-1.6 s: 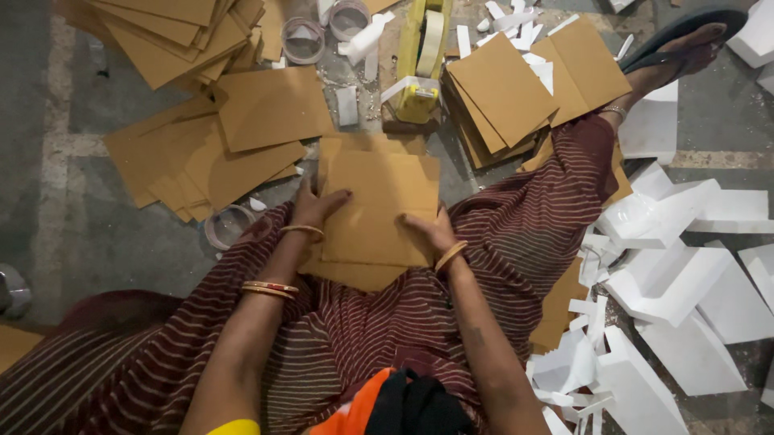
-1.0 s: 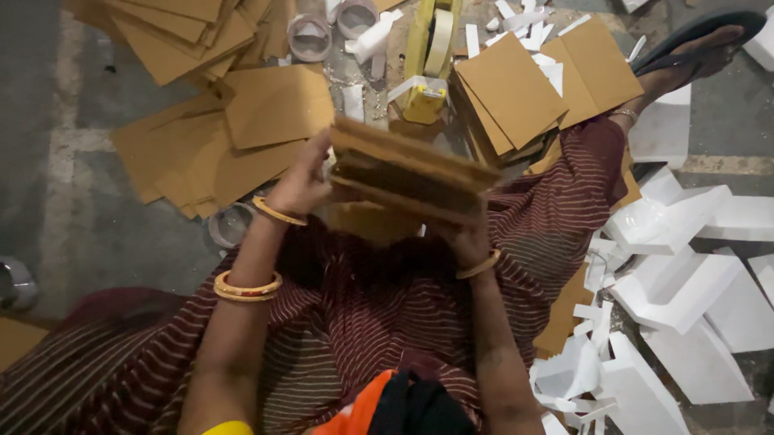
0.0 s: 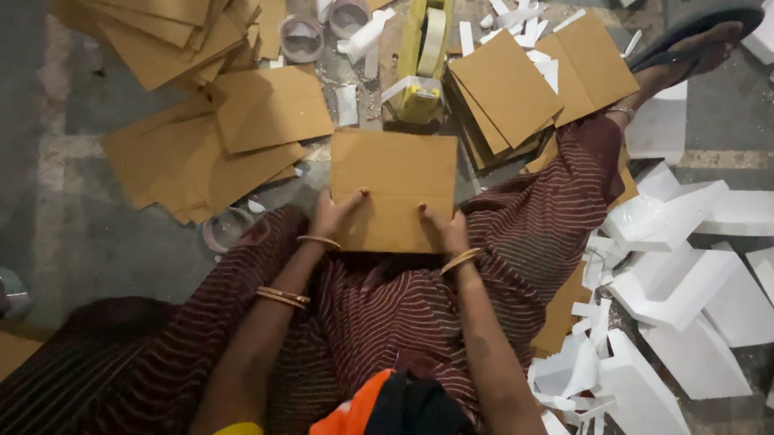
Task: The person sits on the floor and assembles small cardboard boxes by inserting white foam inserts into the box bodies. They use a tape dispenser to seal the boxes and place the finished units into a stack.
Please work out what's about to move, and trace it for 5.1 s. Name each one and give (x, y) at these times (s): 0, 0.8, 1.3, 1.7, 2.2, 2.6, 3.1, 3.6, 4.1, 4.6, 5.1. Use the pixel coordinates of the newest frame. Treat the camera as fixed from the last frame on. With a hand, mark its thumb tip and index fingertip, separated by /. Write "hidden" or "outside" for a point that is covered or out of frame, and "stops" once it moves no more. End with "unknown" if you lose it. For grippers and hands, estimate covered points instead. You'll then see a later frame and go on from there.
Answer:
stack of brown cardboard sheets: (393, 191) (425, 180) (428, 171) stops
white L-shaped foam insert: (663, 214) (663, 214) (663, 214) (663, 214) (669, 220) (686, 218) (692, 244) (736, 183) (505, 125) (417, 204) (402, 204)
creased brown cardboard sheet: (393, 191) (434, 179) (435, 166) stops
left hand: (366, 191)/(361, 187) (382, 201)/(350, 169) (378, 199)/(375, 133) (380, 200)/(383, 135) (380, 200)/(384, 137) (382, 203)/(385, 140) (382, 195)/(386, 140) (417, 185)/(409, 132) (403, 181)/(389, 127) (360, 145)/(362, 131) (373, 142)/(370, 135)
right hand: (423, 205)/(426, 201) (451, 199)/(484, 178) (666, 239)/(725, 241) (684, 262)/(727, 252) (632, 243)/(622, 233) (648, 241)/(668, 221) (664, 254)/(667, 277) (656, 185)/(668, 188) (533, 166)/(536, 160) (467, 224)/(474, 191) (458, 212)/(453, 179)

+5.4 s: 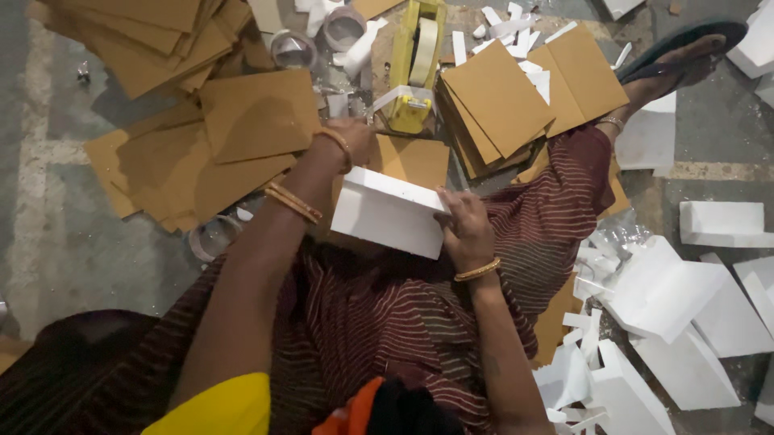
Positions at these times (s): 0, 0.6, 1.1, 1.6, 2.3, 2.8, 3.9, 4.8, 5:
white L-shaped foam insert: (389, 211) (391, 210) (391, 215) (389, 223) (400, 189) (397, 189) (402, 187) (400, 189) (417, 171)
creased brown cardboard sheet: (498, 97) (498, 97) (498, 97) (498, 97) (498, 97) (498, 97) (501, 88) (418, 248) (393, 216)
left hand: (357, 154)/(359, 147) (389, 157)/(380, 145) (386, 160)/(375, 140) (397, 168)/(377, 159) (397, 183)/(403, 158) (393, 181)/(392, 153) (394, 178)/(396, 153) (412, 178)/(400, 145) (412, 174)/(399, 148)
right hand: (438, 218)/(441, 186) (440, 218)/(442, 187) (439, 220)/(441, 190) (440, 227)/(441, 200) (425, 190)/(461, 151) (443, 173)/(438, 159) (522, 115)/(561, 86) (485, 264)/(467, 230) (459, 226)/(450, 197)

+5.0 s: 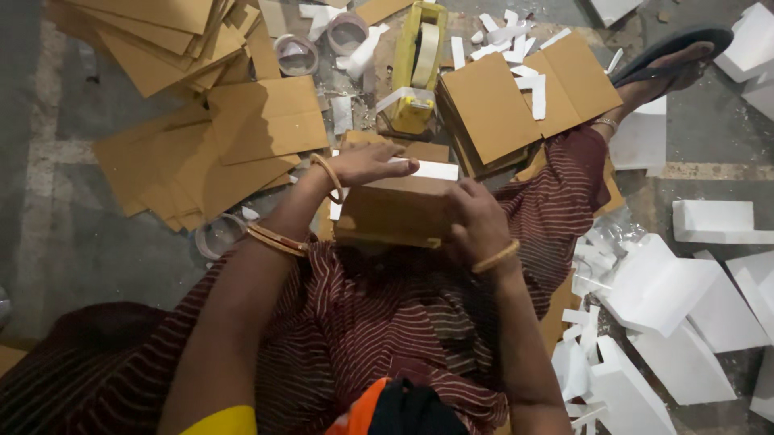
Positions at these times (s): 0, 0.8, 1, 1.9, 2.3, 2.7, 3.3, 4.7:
white L-shaped foam insert: (417, 170) (406, 159) (405, 160) (395, 146) stops
creased brown cardboard sheet: (397, 210) (398, 182) (399, 187) (399, 178) (387, 176) (397, 178) (400, 178) (392, 177)
left hand: (413, 171)/(399, 149) (388, 167)/(398, 147) (387, 167)/(396, 150) (385, 163)/(384, 136) (384, 156)/(384, 131) (384, 165)/(385, 133) (384, 160)/(385, 134) (397, 158)/(387, 133)
right hand: (459, 222)/(451, 193) (422, 203)/(428, 184) (387, 227)/(393, 199) (422, 173)/(433, 155) (399, 155)/(429, 120) (435, 151)/(454, 126) (432, 147)/(448, 124) (430, 179)/(432, 172)

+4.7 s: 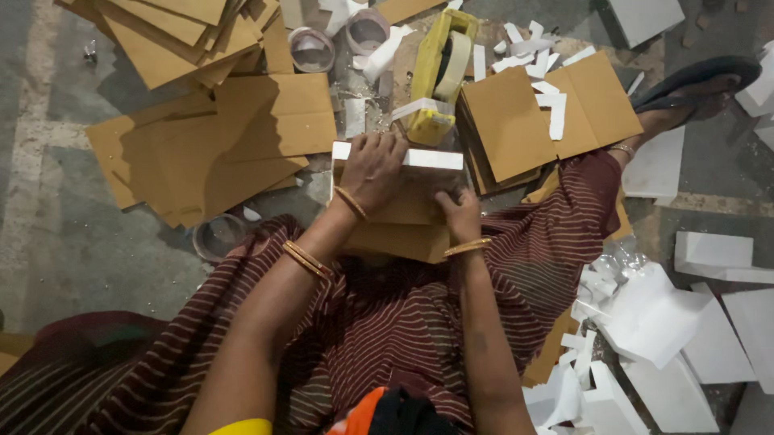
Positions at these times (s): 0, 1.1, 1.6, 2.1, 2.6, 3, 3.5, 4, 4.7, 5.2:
white L-shaped foam insert: (405, 157) (405, 161) (410, 165) (416, 180) (419, 186) (444, 183) (443, 172) (439, 175) (453, 172) (451, 168)
creased brown cardboard sheet: (405, 197) (410, 200) (411, 201) (410, 214) (414, 222) (429, 215) (424, 207) (428, 210) (442, 205) (446, 199)
left hand: (409, 172)/(401, 146) (401, 169)/(401, 144) (403, 172)/(404, 153) (406, 186)/(412, 173) (402, 194)/(415, 174) (377, 166)/(395, 146) (377, 169)/(392, 140) (375, 172)/(391, 146) (398, 173)/(399, 147) (425, 177)/(408, 154)
right hand: (438, 192)/(441, 185) (446, 138)/(439, 146) (438, 149)/(435, 147) (450, 183)/(446, 170) (445, 214)/(446, 184) (482, 213)/(486, 184) (478, 201)/(483, 175) (464, 106)/(458, 110) (415, 194)/(413, 190) (414, 194)/(409, 187)

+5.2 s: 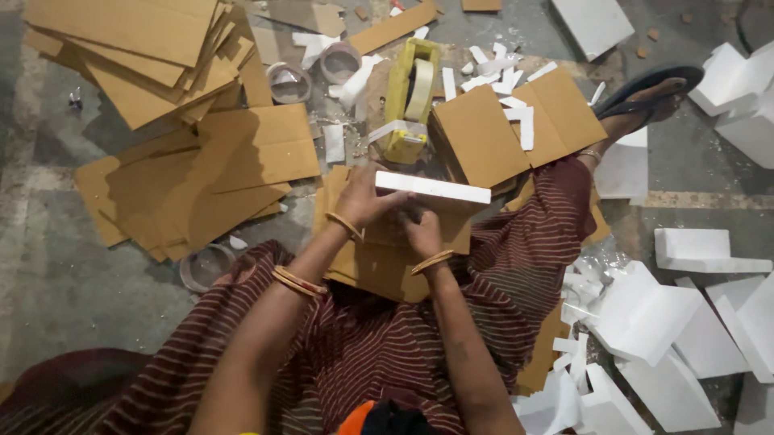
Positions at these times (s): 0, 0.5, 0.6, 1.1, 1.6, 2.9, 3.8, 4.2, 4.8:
white L-shaped foam insert: (432, 187) (436, 183) (426, 183) (420, 181) (423, 190) (424, 209) (454, 211) (470, 170) (388, 188)
creased brown cardboard sheet: (429, 217) (414, 220) (414, 220) (416, 217) (422, 225) (412, 241) (435, 245) (480, 217) (395, 224)
left hand: (407, 198)/(389, 177) (384, 195)/(384, 167) (381, 196)/(384, 168) (384, 195)/(384, 171) (379, 199)/(383, 173) (381, 218)/(383, 191) (431, 222)/(428, 153) (440, 229)/(424, 163) (391, 195)/(394, 171)
right hand: (399, 214)/(394, 208) (422, 205)/(424, 199) (434, 184)/(434, 179) (411, 149)/(415, 167) (409, 168)/(416, 166) (438, 231)/(438, 200) (472, 235)/(468, 205) (475, 222)/(485, 214) (399, 258)/(402, 249)

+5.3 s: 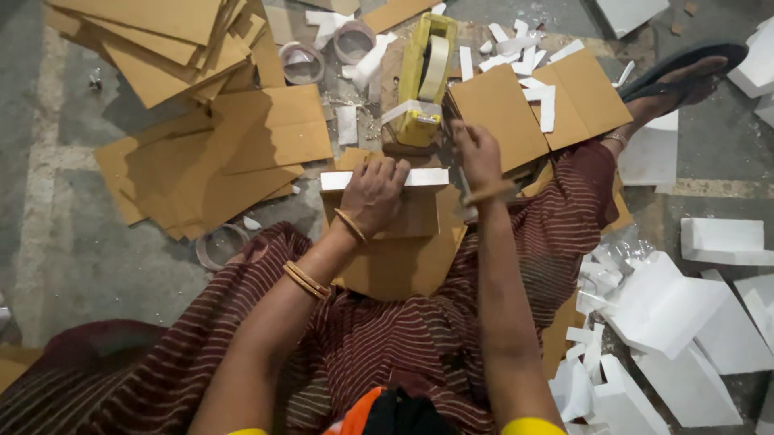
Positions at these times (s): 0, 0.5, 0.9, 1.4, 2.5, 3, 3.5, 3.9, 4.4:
white L-shaped foam insert: (387, 179) (384, 174) (385, 173) (389, 171) (402, 192) (403, 198) (451, 185) (446, 182) (441, 185)
creased brown cardboard sheet: (405, 214) (403, 211) (402, 215) (402, 212) (404, 229) (407, 237) (437, 218) (435, 216) (430, 216)
left hand: (397, 186)/(403, 163) (401, 182)/(400, 161) (396, 184)/(400, 165) (400, 189)/(403, 166) (401, 198)/(419, 175) (403, 209)/(416, 189) (391, 180)/(405, 161) (390, 183)/(402, 164) (389, 189)/(400, 168)
right hand: (458, 125)/(451, 128) (444, 179)/(440, 179) (430, 198)/(429, 194) (439, 200)/(445, 189) (428, 183)/(421, 177) (447, 195)/(450, 176) (495, 214)/(495, 183) (501, 167)/(496, 150) (438, 112)/(433, 121)

